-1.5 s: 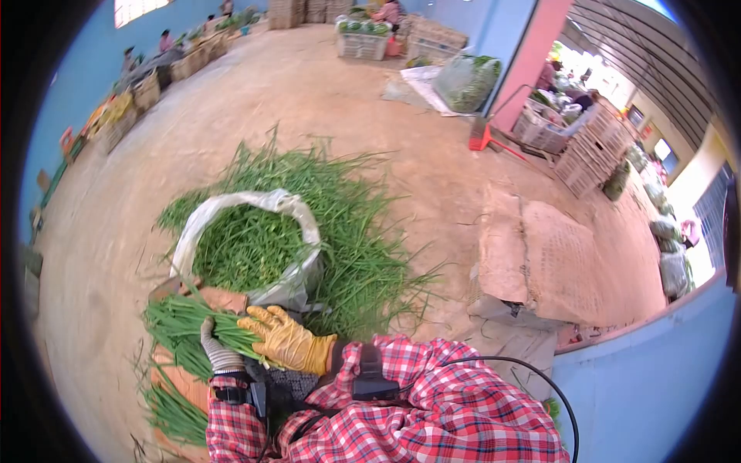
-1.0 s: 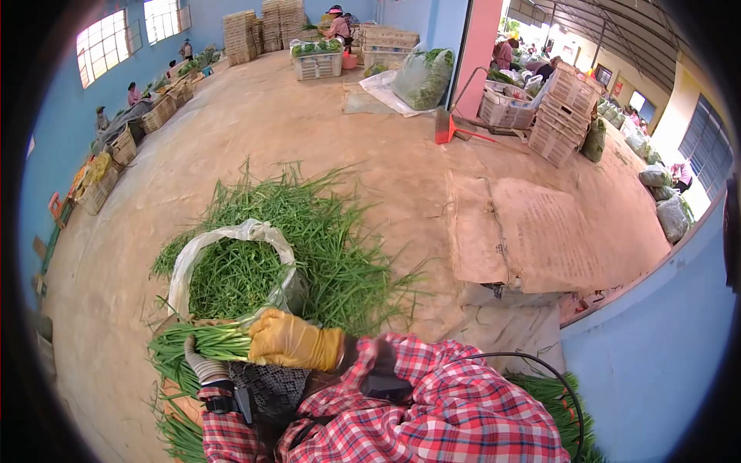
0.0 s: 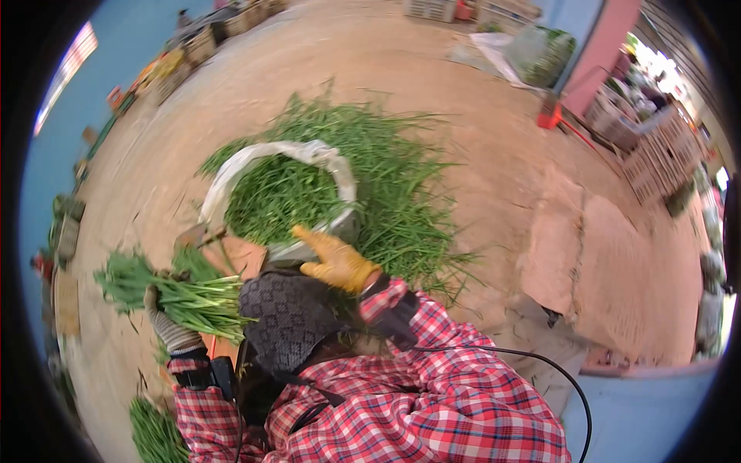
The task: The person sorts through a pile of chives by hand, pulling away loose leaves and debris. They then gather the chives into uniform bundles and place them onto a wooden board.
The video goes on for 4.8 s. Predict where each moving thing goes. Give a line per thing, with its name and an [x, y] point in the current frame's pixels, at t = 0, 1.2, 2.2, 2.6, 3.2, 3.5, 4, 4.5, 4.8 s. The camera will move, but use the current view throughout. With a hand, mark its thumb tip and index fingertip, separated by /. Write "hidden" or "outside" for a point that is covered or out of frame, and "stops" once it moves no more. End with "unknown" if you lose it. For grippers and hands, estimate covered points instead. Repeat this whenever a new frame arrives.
large bunch of green chives: [179, 299] [218, 227] [217, 281] [257, 316] [251, 328] [240, 328] [247, 327] [249, 332] [248, 333]
left hand: [151, 286]/[161, 273] [218, 270]/[241, 243] [203, 281]/[224, 271] [215, 338]/[210, 362] [244, 349]/[270, 332] [233, 349]/[257, 329] [241, 349]/[270, 338] [245, 355]/[270, 350] [246, 355]/[271, 351]
right hand: [305, 264]/[297, 231] [269, 309]/[282, 255] [168, 291]/[173, 288] [252, 384]/[232, 375] [308, 278]/[302, 258] [302, 257]/[294, 253] [276, 273]/[270, 257] [291, 287]/[283, 271] [289, 301]/[275, 273]

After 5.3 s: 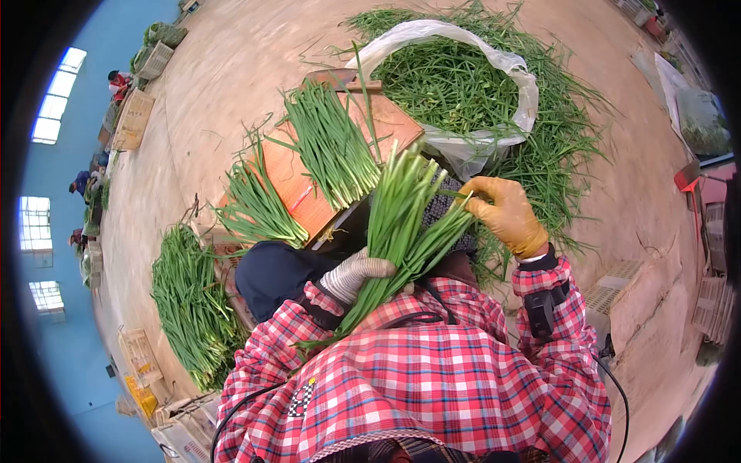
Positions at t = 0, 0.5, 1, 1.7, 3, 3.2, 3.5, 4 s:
large bunch of green chives: [399, 237] [413, 245] [429, 243] [427, 255] [390, 227] [413, 227] [427, 242] [433, 243]
left hand: [392, 266]/[412, 258] [394, 263]/[426, 258] [416, 282]/[431, 258] [412, 259]/[437, 249] [394, 264]/[393, 206] [401, 261]/[400, 214] [409, 271]/[424, 232] [421, 276]/[426, 235]
right hand: [467, 206]/[465, 197] [486, 191]/[488, 164] [534, 163]/[547, 127] [490, 200]/[491, 188] [496, 172]/[456, 151] [510, 164]/[462, 144] [513, 181]/[480, 164] [487, 231]/[508, 198]

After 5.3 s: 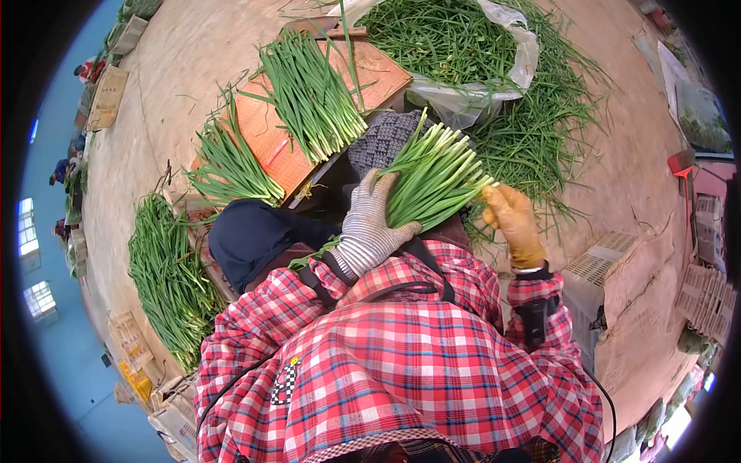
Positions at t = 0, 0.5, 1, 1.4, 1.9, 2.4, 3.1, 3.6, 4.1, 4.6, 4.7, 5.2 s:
large bunch of green chives: [417, 194] [415, 197] [412, 197] [416, 197] [409, 205] outside [266, 121] [286, 124] [300, 126] [293, 121] [293, 111] [308, 126]
left hand: [413, 227]/[389, 173] [410, 223]/[389, 174] [410, 226]/[389, 176] [409, 229]/[399, 180] [402, 233]/[414, 193] [478, 144]/[475, 83] [300, 151]/[319, 132] [319, 154]/[341, 142] [332, 160]/[350, 144] [332, 173]/[349, 151] [328, 176]/[347, 151] [326, 189]/[364, 160]
right hand: [486, 188]/[481, 197] [544, 183]/[532, 197] [496, 190]/[485, 197] [482, 221]/[490, 171] [446, 143]/[458, 99] unknown

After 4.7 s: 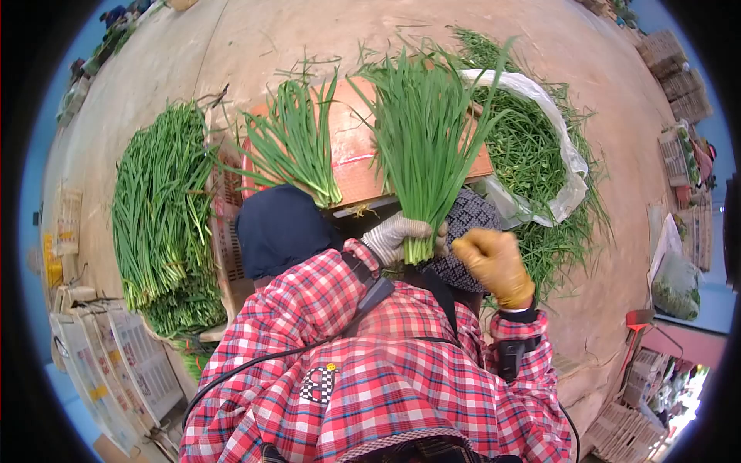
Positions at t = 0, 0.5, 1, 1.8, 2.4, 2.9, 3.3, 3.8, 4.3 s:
large bunch of green chives: [426, 156] [438, 181] [442, 180] [461, 188] [458, 186] [452, 186] [459, 192] [452, 193] [562, 219]
left hand: [428, 228]/[443, 215] [430, 241]/[453, 230] [436, 250]/[451, 236] [443, 260]/[448, 249] [442, 256]/[447, 244] [439, 251]/[444, 238] [443, 252]/[446, 239] [436, 250]/[439, 241] [480, 217]/[513, 183]
right hand: [459, 243]/[461, 241] [482, 219]/[483, 193] [471, 212]/[474, 198] [477, 181]/[484, 185] [478, 182]/[480, 188] [484, 192]/[487, 194] [490, 199]/[491, 201] [632, 222]/[624, 210] [516, 209]/[507, 186]

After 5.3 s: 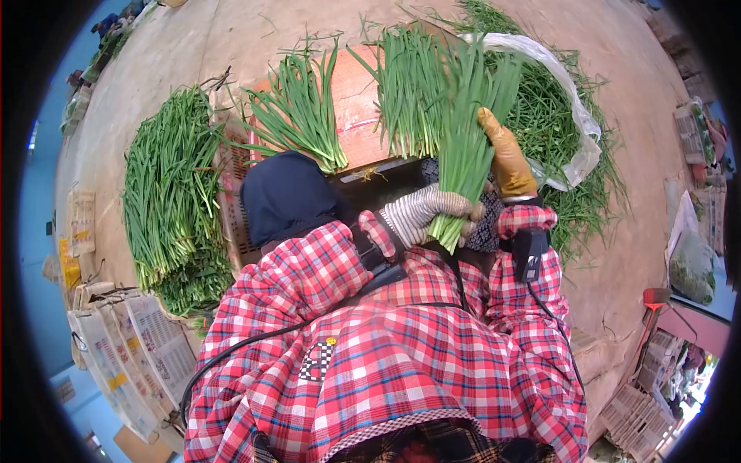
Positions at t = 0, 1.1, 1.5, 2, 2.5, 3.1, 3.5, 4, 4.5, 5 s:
large bunch of green chives: [467, 150] [501, 144] [490, 160] [491, 161] [493, 164] [472, 154] [539, 152] [528, 170] [484, 130] [479, 132]
left hand: [469, 207]/[488, 189] [460, 233]/[464, 219] [455, 234]/[459, 221] [452, 228]/[458, 202] [447, 225]/[450, 193] [441, 220]/[443, 217] [454, 186]/[478, 144] [422, 198]/[441, 164] [400, 183]/[409, 139] [402, 184]/[406, 138]
right hand: [484, 115]/[471, 112] [518, 156]/[526, 135] [527, 143]/[530, 137] [509, 162]/[510, 139] [495, 181]/[494, 170] [656, 211]/[657, 202] [462, 225]/[462, 181] [466, 185]/[475, 156] [481, 206]/[471, 192] [557, 171]/[561, 161]

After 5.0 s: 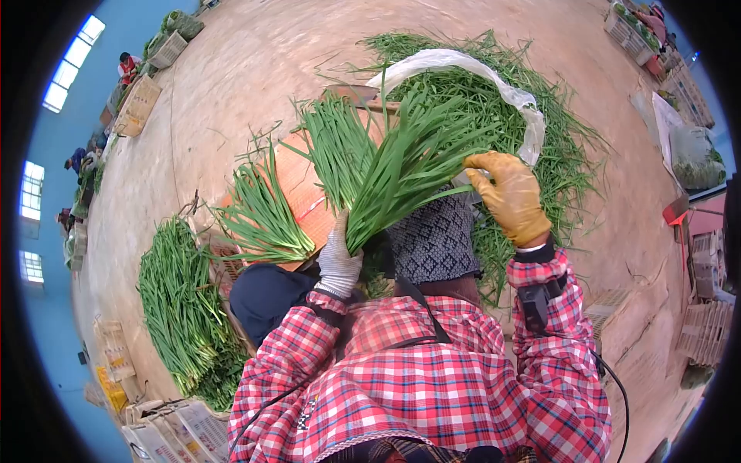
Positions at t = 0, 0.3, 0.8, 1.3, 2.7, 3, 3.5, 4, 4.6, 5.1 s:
large bunch of green chives: [399, 174] [404, 179] [258, 165] [255, 220] [256, 211] stops
left hand: [357, 249]/[341, 210] [358, 250]/[345, 213] [293, 226]/[286, 213] [288, 245]/[268, 243] [293, 237]/[277, 233] [285, 222]/[261, 211] [256, 230]/[244, 224] [318, 213]/[314, 206] [372, 175]/[382, 186] [365, 173]/[373, 173]
right hand: [473, 176]/[474, 164] [444, 195]/[440, 178] [500, 161]/[488, 155] [475, 192]/[475, 183] [299, 233]/[295, 219] [307, 231]/[306, 220] [324, 228]/[326, 223] [398, 172]/[407, 159] [368, 195]/[384, 159] [359, 204]/[373, 176]

